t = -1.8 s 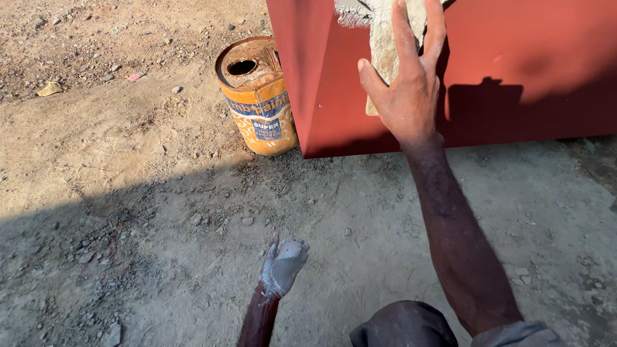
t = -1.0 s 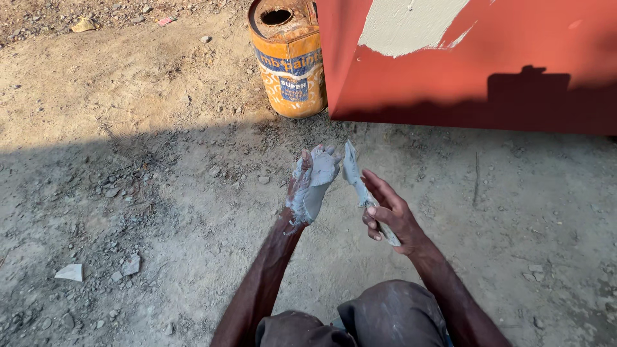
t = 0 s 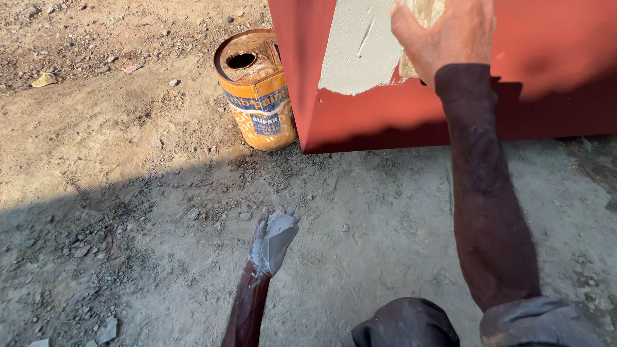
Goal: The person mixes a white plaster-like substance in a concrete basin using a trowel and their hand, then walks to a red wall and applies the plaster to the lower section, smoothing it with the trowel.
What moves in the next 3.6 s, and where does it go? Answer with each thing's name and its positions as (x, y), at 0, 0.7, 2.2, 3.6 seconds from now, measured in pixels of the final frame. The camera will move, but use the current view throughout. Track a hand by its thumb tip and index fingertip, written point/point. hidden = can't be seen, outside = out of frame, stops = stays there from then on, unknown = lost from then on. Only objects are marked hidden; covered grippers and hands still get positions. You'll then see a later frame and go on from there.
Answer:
plaster-coated T-shaped trowel: (422, 14) (333, 155) (355, 271) (330, 251)
left hand: (262, 209)/(283, 206) (234, 246)/(256, 239) (311, 210)/(334, 201) (272, 222)/(309, 196)
right hand: (397, 18)/outside (308, 178)/(328, 156) (375, 255)/(349, 272) (349, 277)/(331, 238)

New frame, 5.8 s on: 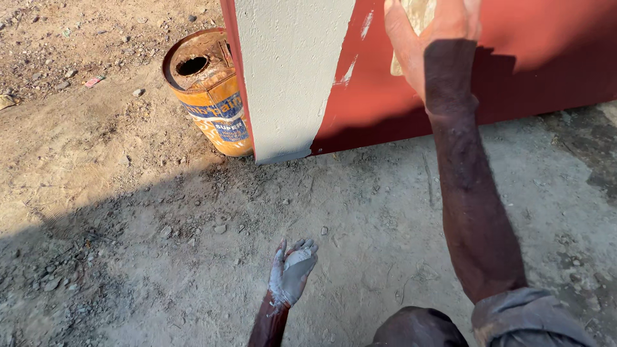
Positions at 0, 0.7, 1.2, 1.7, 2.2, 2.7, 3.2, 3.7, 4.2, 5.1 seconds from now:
plaster-coated T-shaped trowel: (416, 14) (366, 173) (381, 127) outside (362, 107) (341, 156) (326, 163) (305, 261) (343, 243) outside
left hand: (281, 240)/(303, 238) (274, 179)/(295, 152) (237, 184)/(273, 180) (273, 214)/(298, 207) (250, 234)/(276, 227) (237, 245)/(262, 235) (251, 239)/(275, 230) (264, 240)/(286, 223) (262, 237)/(302, 218) (326, 237)/(328, 228)
right hand: (389, 31)/outside (373, 202)/(370, 160) (395, 165)/(384, 126) outside (348, 141)/(373, 111) (317, 176)/(344, 158) (302, 186)/(329, 166) (323, 295)/(305, 256) (354, 260)/(340, 234) (511, 11)/outside

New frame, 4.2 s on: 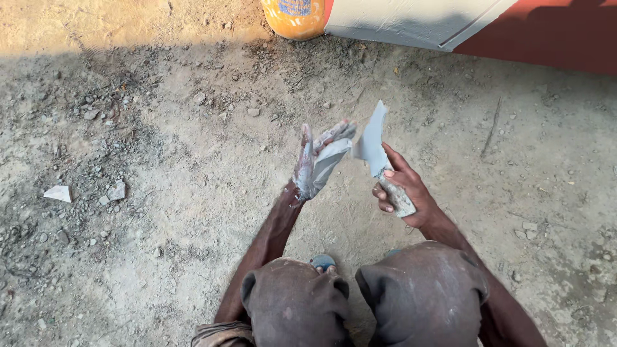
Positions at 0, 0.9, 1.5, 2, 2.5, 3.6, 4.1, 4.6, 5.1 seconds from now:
plaster-coated T-shaped trowel: (378, 159) outside outside outside (451, 59) (402, 119) (404, 133) (403, 149) outside
left hand: (299, 124)/(344, 121) (361, 148)/(364, 143) (360, 174)/(365, 178) (358, 176)/(361, 172) (311, 149)/(322, 144) (270, 97)/(302, 80) (313, 89)/(358, 80) (379, 120)/(387, 117) (361, 150)/(369, 143)
right hand: (384, 178)/(377, 150) outside outside (521, 25)/outside (400, 78)/(454, 67) (401, 149)/(393, 115) (417, 147)/(404, 136) (439, 154)/(400, 160) outside

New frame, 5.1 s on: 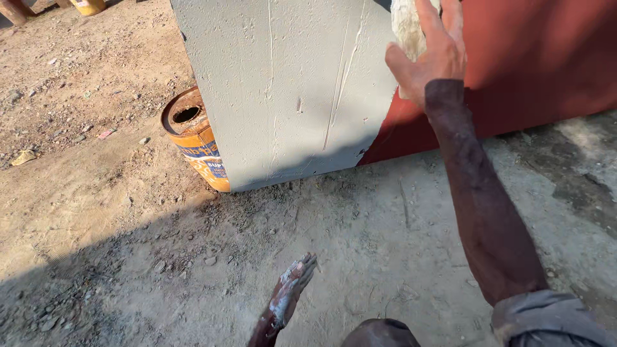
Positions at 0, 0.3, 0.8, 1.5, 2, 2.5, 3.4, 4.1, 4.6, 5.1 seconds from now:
plaster-coated T-shaped trowel: (409, 24) (409, 12) (379, 106) (322, 192) (292, 275) (381, 141) (144, 11) (365, 193) outside outside
left hand: (300, 263)/(310, 252) (298, 271)/(309, 263) (304, 287)/(313, 280) (252, 279)/(268, 269) (253, 248)/(282, 233) (221, 238)/(251, 218) (203, 245)/(232, 218) (205, 240)/(245, 216) (206, 271)/(241, 249) (214, 277)/(247, 259)
right hand: (395, 55)/(419, 4) (395, 16)/outside (369, 129)/(387, 93) (300, 212)/(325, 193) (311, 309)/(296, 271) (390, 182)/(388, 143) (228, 37)/outside (379, 201)/(361, 191) (264, 15)/outside (260, 6)/outside

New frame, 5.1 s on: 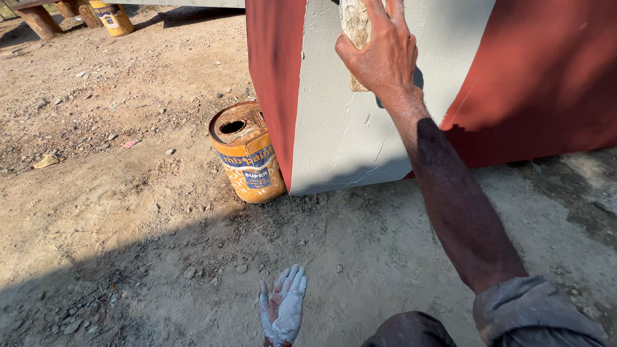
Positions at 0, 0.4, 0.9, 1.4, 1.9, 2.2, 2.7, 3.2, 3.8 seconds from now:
plaster-coated T-shaped trowel: (356, 21) (365, 57) (332, 173) (369, 233) (325, 284) (360, 251) (387, 282) (401, 279) (410, 283)
left hand: (259, 279)/(288, 264) (267, 278)/(296, 265) (303, 234)/(329, 227) (310, 239)/(333, 224) (269, 266)/(290, 238) (252, 278)/(277, 250) (277, 263)/(313, 247) (305, 251)/(341, 248) (364, 224)/(393, 230)
right hand: (344, 40)/outside (350, 64)/(366, 50) (327, 204)/(336, 174) (384, 239)/(363, 237) (350, 306)/(327, 274) (370, 269)/(358, 251) (401, 288)/(383, 280) (411, 286)/(397, 277) (433, 274)/(402, 276)

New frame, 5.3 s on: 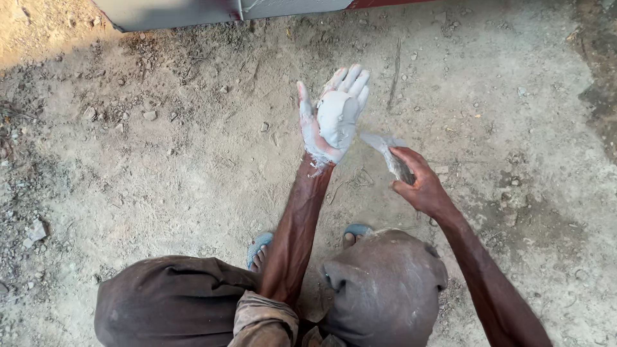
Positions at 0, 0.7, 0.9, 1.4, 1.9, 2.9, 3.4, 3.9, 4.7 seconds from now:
plaster-coated T-shaped trowel: (389, 154) outside outside outside outside outside outside (383, 11) (319, 134)
left hand: (299, 87)/(345, 69) (311, 83)/(339, 87) (317, 94)/(344, 97) (323, 103)/(349, 106) (323, 104)/(347, 103) (303, 29)/(339, 26) (284, 88)/(315, 83) (239, 101)/(268, 91) (286, 97)/(317, 89)
right hand: (389, 184)/(389, 142) (501, 16)/outside outside outside outside outside outside (344, 44)/(385, 21) (327, 169)/(326, 124)

